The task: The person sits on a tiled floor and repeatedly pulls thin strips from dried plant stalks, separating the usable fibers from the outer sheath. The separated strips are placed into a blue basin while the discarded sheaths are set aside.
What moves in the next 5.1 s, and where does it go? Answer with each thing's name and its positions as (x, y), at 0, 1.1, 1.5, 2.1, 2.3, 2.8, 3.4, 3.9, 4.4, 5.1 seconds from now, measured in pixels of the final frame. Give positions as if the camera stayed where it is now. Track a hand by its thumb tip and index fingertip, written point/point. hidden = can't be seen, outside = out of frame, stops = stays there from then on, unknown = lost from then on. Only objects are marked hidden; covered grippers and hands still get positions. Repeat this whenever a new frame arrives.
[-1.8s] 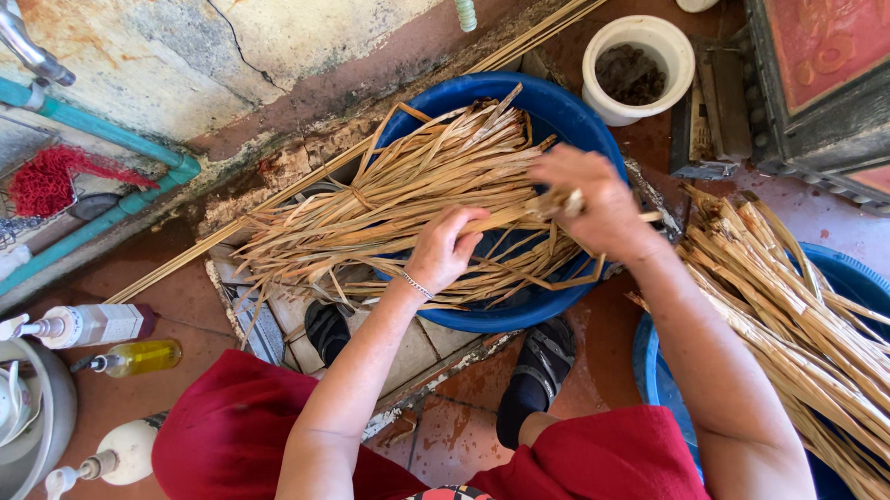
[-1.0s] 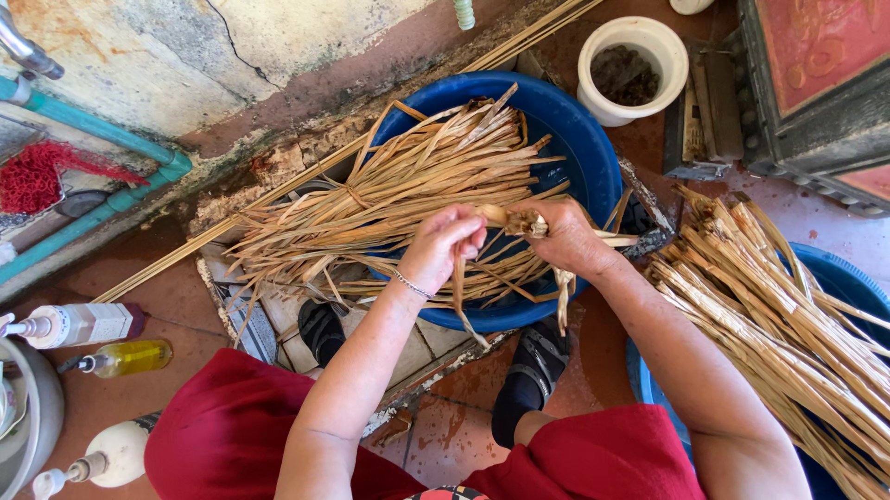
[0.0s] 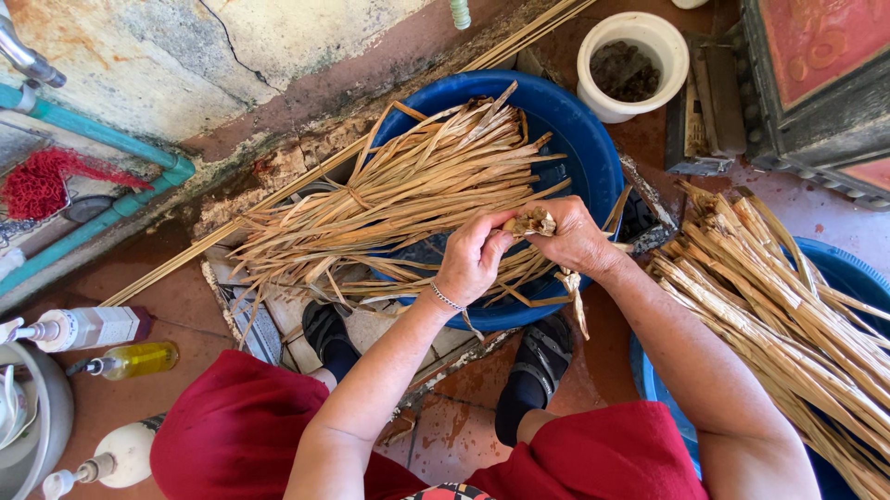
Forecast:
bundle of dried stalks: (535, 224) (599, 216) (631, 183) (574, 195) (588, 181) (633, 164) (694, 187) (685, 174) (689, 183) (578, 186)
single dried stalk strip: (510, 226) (427, 176) (507, 200) (553, 174) (571, 181) (589, 224) (618, 289) hidden hidden hidden
single dried stalk strip: hidden hidden hidden hidden hidden hidden hidden hidden (459, 198) (498, 178)
left hand: (511, 230)/(513, 212) (373, 187)/(379, 181) (432, 258)/(434, 247) (559, 188)/(558, 209) (564, 199)/(566, 224) (556, 267)/(554, 293) (487, 369)/(482, 385) (485, 263)/(481, 244) (430, 224)/(428, 226) (473, 247)/(474, 245)
right hand: (520, 231)/(515, 217) (569, 186)/(566, 175) (620, 148)/(618, 125) (562, 153)/(545, 167) (597, 119)/(581, 136) (708, 71)/(687, 84) (814, 90)/(801, 107) (765, 124)/(762, 136) (705, 109)/(699, 119) (587, 131)/(572, 128)

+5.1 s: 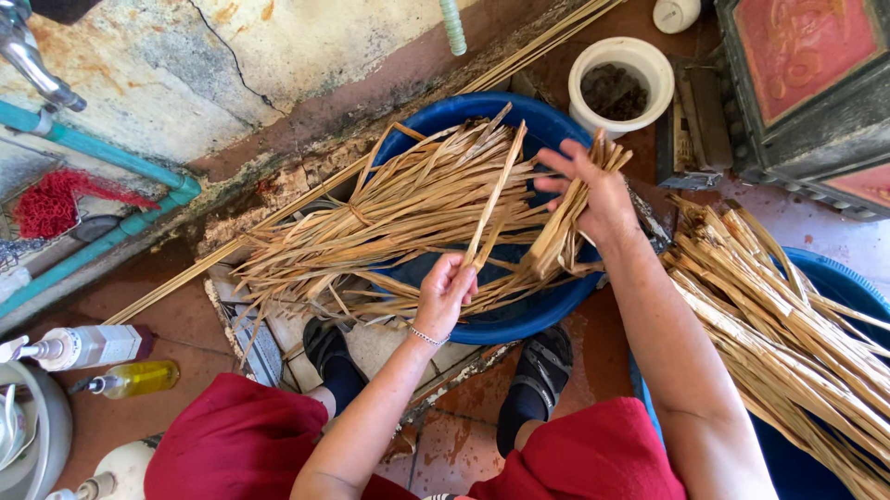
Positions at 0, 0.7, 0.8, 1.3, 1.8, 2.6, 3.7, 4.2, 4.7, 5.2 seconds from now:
bundle of dried stalks: (570, 208) (568, 215) (556, 223) (551, 221) (559, 217) (611, 203) (653, 192) (624, 201) (580, 201) (611, 191)
single dried stalk strip: (494, 201) (508, 228) (501, 222) (520, 234) (538, 199) (586, 254) hidden hidden hidden hidden
single dried stalk strip: hidden hidden hidden hidden hidden hidden hidden (460, 207) (537, 212) (578, 198)
left hand: (471, 267)/(472, 265) (483, 291)/(488, 289) (485, 281)/(491, 278) (503, 270)/(510, 267) (538, 208)/(540, 229) (561, 290)/(559, 310) (483, 298)/(480, 294) (430, 255)/(433, 249) (521, 245)/(528, 241) (553, 234)/(553, 252)
right hand: (576, 156)/(563, 154) (571, 160)/(561, 158) (556, 172)/(553, 165) (545, 177)/(540, 163) (547, 173)/(534, 181) (676, 131)/(667, 126) (739, 141)/(728, 157) (605, 159)/(603, 166) (555, 176)/(551, 177) (615, 136)/(620, 136)

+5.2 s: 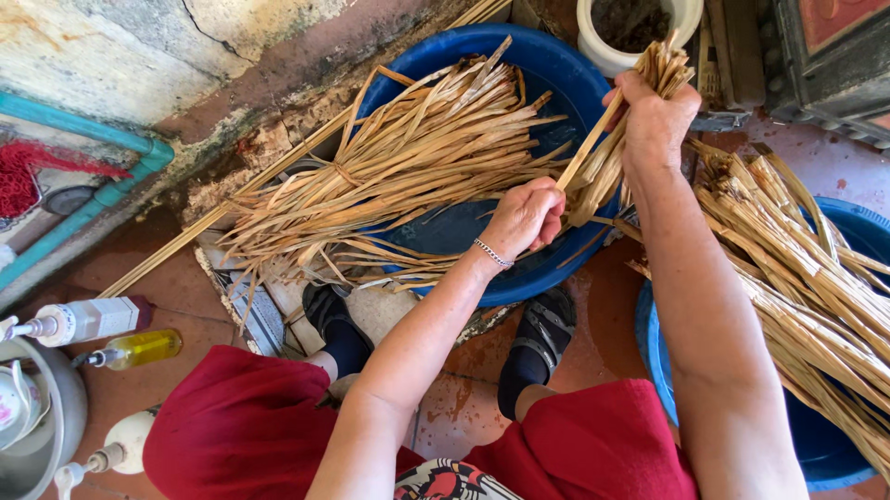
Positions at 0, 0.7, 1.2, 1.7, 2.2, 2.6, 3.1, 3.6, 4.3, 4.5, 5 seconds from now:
bundle of dried stalks: (623, 139) (687, 147) (685, 130) (677, 156) (553, 168) (536, 186) (529, 201) (536, 182) (538, 194) (539, 200) (530, 205)
single dried stalk strip: (584, 150) (604, 235) hidden hidden hidden hidden hidden hidden hidden hidden hidden
single dried stalk strip: hidden hidden hidden (500, 212) (456, 195) (457, 196) (464, 194) (483, 197) (498, 210) (505, 217) (505, 213)
left hand: (555, 193)/(555, 213) (507, 303)/(503, 323) (479, 239)/(477, 230) (467, 227)/(465, 223) (419, 216)/(414, 203) (396, 208)/(411, 172) (425, 187)/(440, 166) (467, 205)/(472, 221) (487, 218)/(487, 218) (495, 227)/(503, 198) (507, 225)/(508, 205)
right hand: (629, 71)/(636, 72) (813, 42)/(806, 47) (811, 61)/(786, 68) (682, 80)/(704, 74) (529, 185)/(517, 163) (515, 206)/(506, 193) (517, 223)/(510, 209) (520, 198)/(516, 184) (516, 212)/(515, 195) (519, 214)/(517, 197) (520, 221)/(518, 199)

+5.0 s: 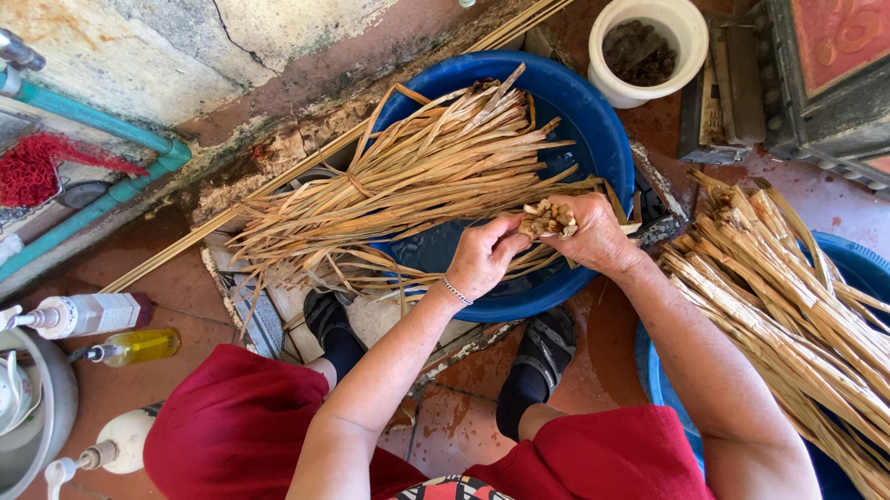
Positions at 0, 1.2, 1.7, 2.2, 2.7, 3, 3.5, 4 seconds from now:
bundle of dried stalks: (549, 219) (540, 220) (551, 210) (552, 217) (547, 215) (545, 216) (621, 174) (612, 191)
single dried stalk strip: (523, 226) (488, 212) (495, 211) (517, 226) (521, 224) (517, 214) (493, 169) (557, 193)
left hand: (524, 238)/(526, 219) (462, 212)/(462, 195) (488, 220)/(480, 214) (504, 231)/(510, 224) (523, 229)/(518, 214) (516, 219)/(512, 214) (472, 192)/(472, 183) (511, 241)/(515, 220)
right hand: (538, 234)/(537, 213) (531, 239)/(519, 216) (527, 224)/(524, 213) (531, 229)/(532, 219) (530, 227)/(529, 214) (526, 227)/(526, 216) (580, 155)/(580, 155) (600, 145)/(594, 142)

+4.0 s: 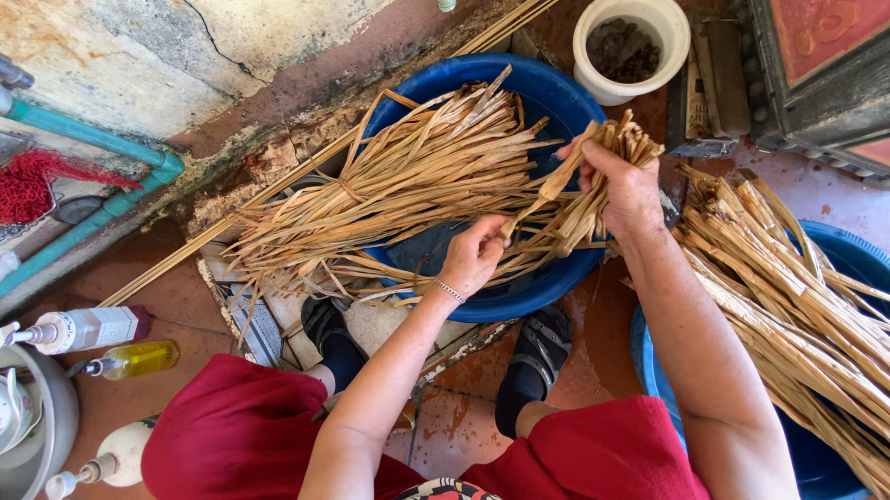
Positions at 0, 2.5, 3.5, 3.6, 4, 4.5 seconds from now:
bundle of dried stalks: (598, 187) (676, 137) (542, 194) (540, 196) (542, 203) (561, 182)
single dried stalk strip: hidden (504, 242) (503, 192) (501, 196) (488, 197) (520, 205)
left hand: (502, 241)/(506, 220) (483, 255)/(483, 248) (497, 208)/(500, 178) (494, 207)/(494, 164) (467, 200)/(466, 177) (508, 220)/(513, 226)
right hand: (583, 142)/(578, 140) (780, 74)/(778, 76) (543, 197)/(530, 168) (535, 209)/(520, 178) (534, 221)/(526, 204) (536, 200)/(535, 191)

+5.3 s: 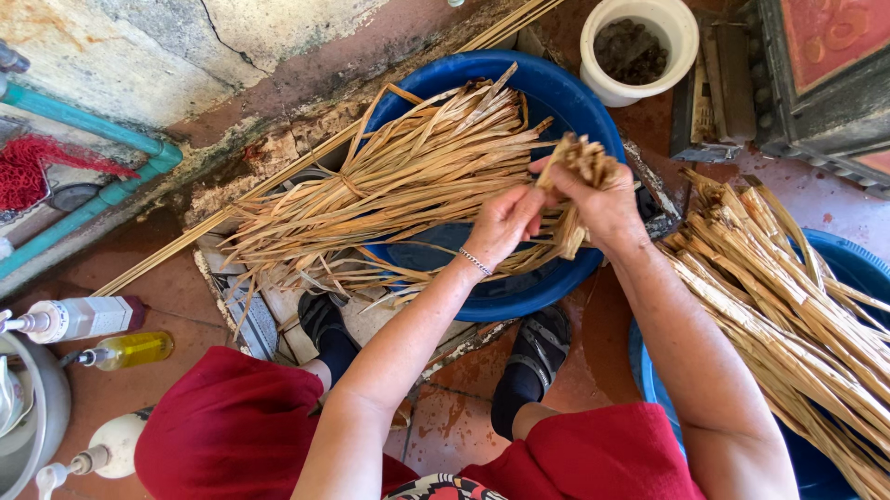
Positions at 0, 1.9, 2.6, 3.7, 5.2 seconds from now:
bundle of dried stalks: (578, 181) hidden (633, 163) (591, 191) (682, 138)
single dried stalk strip: hidden hidden (478, 154) (549, 158) hidden
left hand: (540, 195)/(552, 207) (490, 260)/(485, 251) (448, 215)/(450, 208) (552, 194)/(559, 195) (485, 285)/(483, 271)

